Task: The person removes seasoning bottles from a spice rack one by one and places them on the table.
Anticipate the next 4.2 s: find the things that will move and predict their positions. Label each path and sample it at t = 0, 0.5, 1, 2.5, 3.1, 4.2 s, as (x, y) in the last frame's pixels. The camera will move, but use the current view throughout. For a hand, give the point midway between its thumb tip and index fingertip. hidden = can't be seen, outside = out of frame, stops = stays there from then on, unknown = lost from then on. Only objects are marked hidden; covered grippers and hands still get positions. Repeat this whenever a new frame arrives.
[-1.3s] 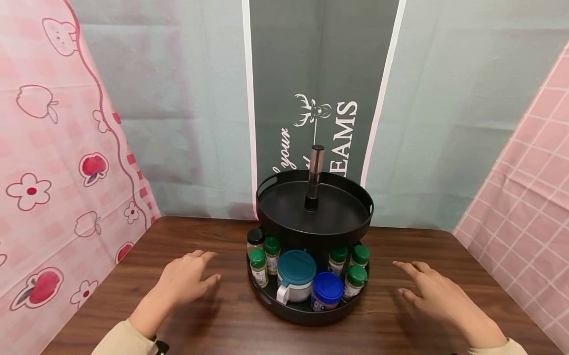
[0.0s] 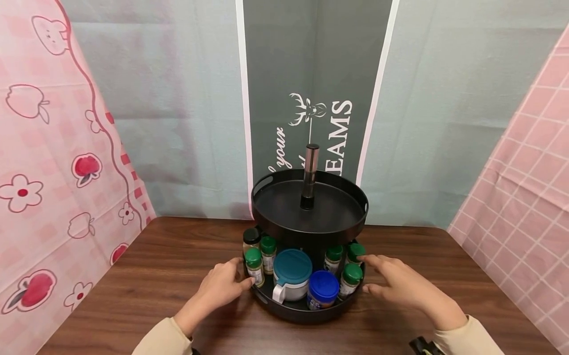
green-capped seasoning bottle: (350, 280) (350, 280) (348, 280) (353, 270) (366, 267) (388, 268)
right hand: (367, 276) (355, 276) (350, 277) (357, 262) (369, 258) (391, 260)

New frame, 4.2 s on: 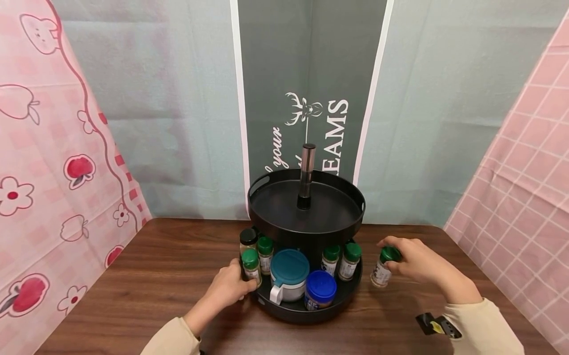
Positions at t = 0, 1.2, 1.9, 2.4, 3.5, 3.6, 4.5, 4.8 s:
right hand: (388, 259) (395, 268) (395, 259) (388, 256) (355, 253) (354, 254) (356, 257) (355, 251)

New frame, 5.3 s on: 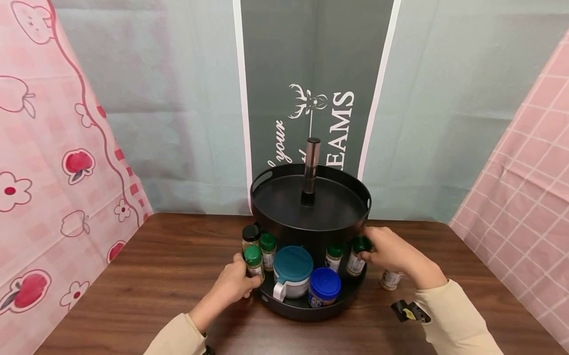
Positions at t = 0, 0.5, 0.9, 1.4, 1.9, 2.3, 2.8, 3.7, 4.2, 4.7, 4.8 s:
green-capped seasoning bottle: (358, 255) (363, 251) (369, 245) (382, 244) (393, 243) (401, 244) (416, 253) (416, 278) stops
right hand: (362, 247) (368, 243) (375, 236) (386, 235) (400, 235) (409, 235) (421, 247) (429, 272) stops

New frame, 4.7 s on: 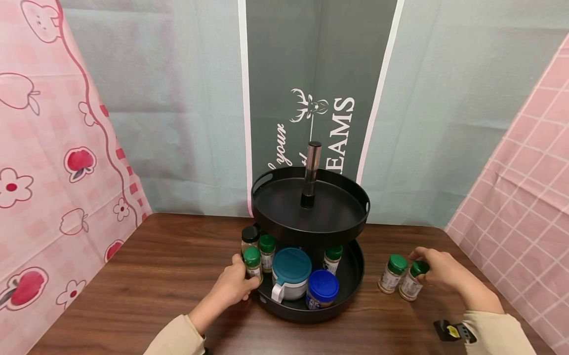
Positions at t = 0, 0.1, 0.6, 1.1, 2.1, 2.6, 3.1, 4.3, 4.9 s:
right hand: (424, 273) (424, 273) (417, 266) (400, 261) (360, 258) (351, 254) (346, 260) (339, 253) (343, 248)

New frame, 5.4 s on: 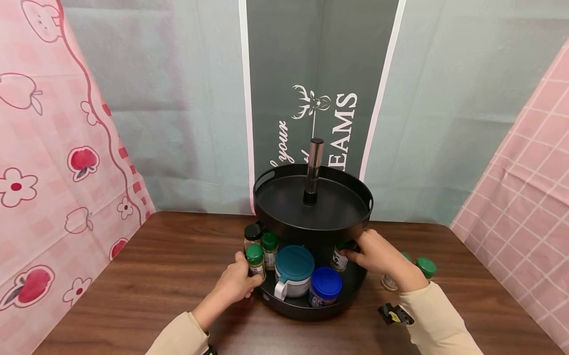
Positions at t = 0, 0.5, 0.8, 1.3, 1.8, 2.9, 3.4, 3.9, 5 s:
green-capped seasoning bottle: (342, 256) (350, 255) (358, 254) (372, 255) (385, 260) (388, 281) (384, 288) (385, 290) (390, 286)
right hand: (348, 245) (357, 249) (365, 249) (376, 247) (390, 250) (395, 275) (391, 280) (393, 281) (385, 270)

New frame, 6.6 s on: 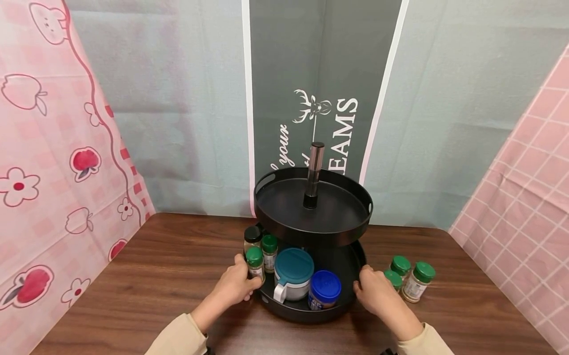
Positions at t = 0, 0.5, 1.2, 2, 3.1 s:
left hand: (257, 275) (258, 275) (258, 275) (252, 273) (243, 252)

